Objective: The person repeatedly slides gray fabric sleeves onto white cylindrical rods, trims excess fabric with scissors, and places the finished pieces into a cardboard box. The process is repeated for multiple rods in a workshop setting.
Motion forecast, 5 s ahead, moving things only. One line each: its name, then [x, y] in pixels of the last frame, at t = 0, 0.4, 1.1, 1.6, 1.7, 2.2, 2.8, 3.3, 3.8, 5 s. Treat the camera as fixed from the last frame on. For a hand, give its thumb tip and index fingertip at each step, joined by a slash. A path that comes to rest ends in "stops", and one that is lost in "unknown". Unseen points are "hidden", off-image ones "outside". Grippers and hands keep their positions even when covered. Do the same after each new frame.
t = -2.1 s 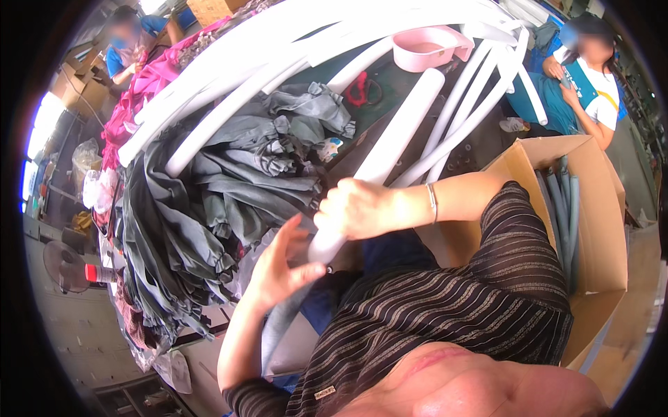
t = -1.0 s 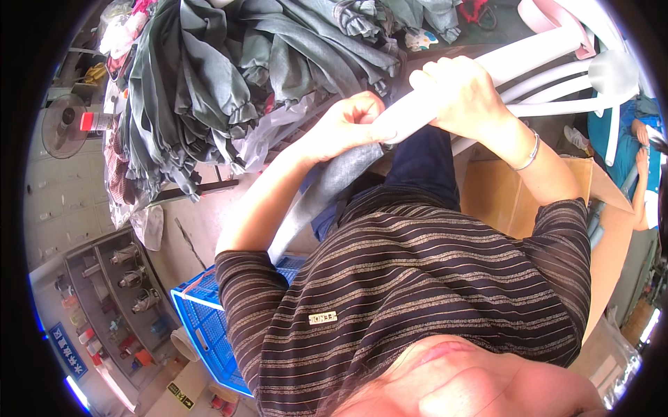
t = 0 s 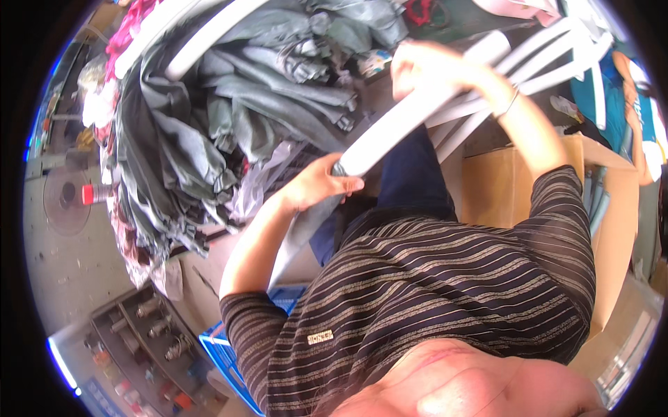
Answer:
gray fabric sleeve: [307, 224] [314, 221] [323, 214] [324, 214] [324, 213] [320, 205] [299, 191] [297, 186] [317, 153] [451, 91]
white foam rod: [417, 106] [402, 96] [413, 68] [400, 55] [401, 56] [398, 42] [360, 22] [356, 19] [471, 42] [471, 42]
red-handled scissors: [421, 10] [426, 16] [497, 128] [436, 156] [427, 153] [414, 132] [380, 101] [377, 94] [405, 69] hidden
left hand: [364, 183]/[359, 167] [366, 166]/[361, 157] [370, 148]/[370, 139] [370, 134]/[370, 127] [373, 135]/[372, 129] [370, 119]/[370, 120] [339, 98]/[342, 104] [329, 92]/[338, 99] [357, 75]/[366, 74] [555, 72]/[552, 34]
right hand: [401, 96]/[396, 79] [430, 6]/outside [486, 143]/[480, 133] [425, 184]/[426, 162] [416, 177]/[414, 160] [402, 150]/[406, 138] [360, 124]/[381, 106] [357, 108]/[381, 96] [400, 81]/[409, 66] [441, 22]/[438, 17]

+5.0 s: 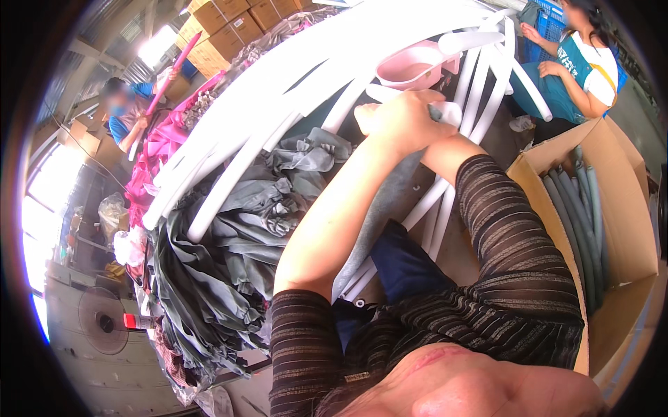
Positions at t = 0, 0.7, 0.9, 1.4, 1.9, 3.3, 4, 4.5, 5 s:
gray fabric sleeve: [384, 203] [340, 214] [366, 254] [363, 256] [319, 283] [312, 227] [287, 332] [256, 289] [255, 286]
white foam rod: [470, 41] [372, 122] [474, 154] [645, 152] hidden hidden hidden hidden hidden
left hand: [450, 129]/[435, 95] [330, 134]/[326, 120] [358, 181]/[356, 156] [323, 177]/[328, 179] [259, 229]/[277, 179] [306, 284]/[292, 275] [285, 381]/[272, 363] [242, 332]/[222, 326] [199, 295]/[196, 291]
right hand: [373, 135]/[369, 132] [380, 158]/[386, 112] [403, 166]/[413, 141] [572, 84]/[588, 71] [314, 245]/[301, 221] [309, 262]/[292, 261] [385, 109]/[373, 104] [338, 213]/[315, 205] [373, 254]/[358, 240]

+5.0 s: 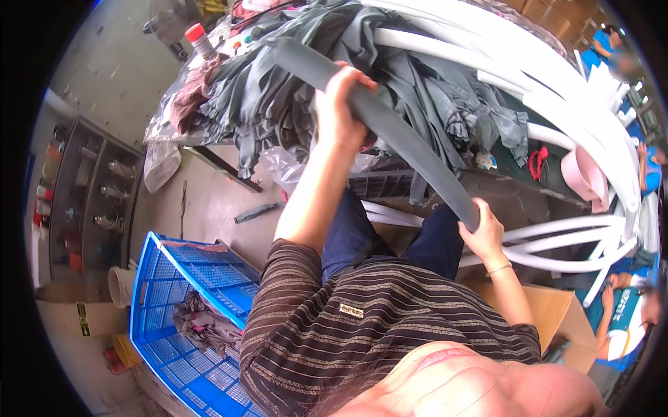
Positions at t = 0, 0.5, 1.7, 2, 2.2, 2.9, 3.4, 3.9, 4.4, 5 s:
gray fabric sleeve: [391, 127] [409, 186] [423, 157] [364, 182] [311, 172] [287, 109] [307, 116] [360, 141] [351, 143] [385, 131]
left hand: [354, 70]/[347, 66] [329, 134]/[322, 128] [215, 153]/[217, 161] [206, 180]/[213, 182] [257, 154]/[259, 153] [379, 158]/[370, 131] [411, 169]/[398, 147] [336, 120]/[343, 101] [330, 113]/[328, 102] [411, 138]/[405, 133]
right hand: [464, 220]/[474, 200] [411, 203]/[420, 179] [541, 171]/[534, 147] [467, 183]/[467, 186] [403, 203]/[400, 199] [400, 204]/[399, 186] [416, 198]/[414, 191] [432, 209]/[412, 202] [424, 201]/[411, 217] [446, 200]/[435, 217]

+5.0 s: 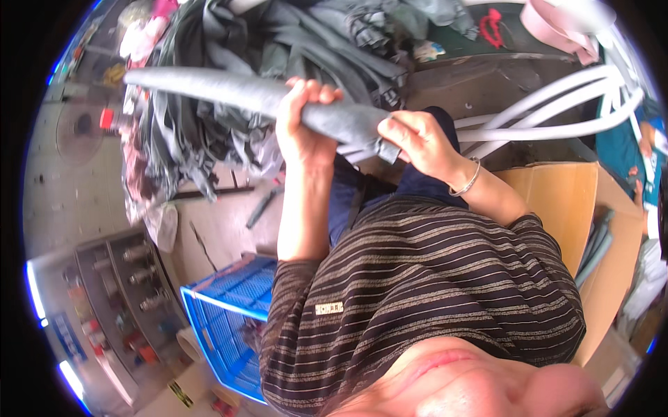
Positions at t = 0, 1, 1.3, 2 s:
gray fabric sleeve: [271, 99] [246, 84] [228, 69] [244, 63]
left hand: [301, 87]/[296, 85] [332, 93]/[322, 82] [346, 94]/[333, 77] [296, 75]/[301, 65]
right hand: [382, 125]/[385, 146] [357, 138]/[368, 126] [364, 128]/[382, 118] [366, 136]/[371, 118]

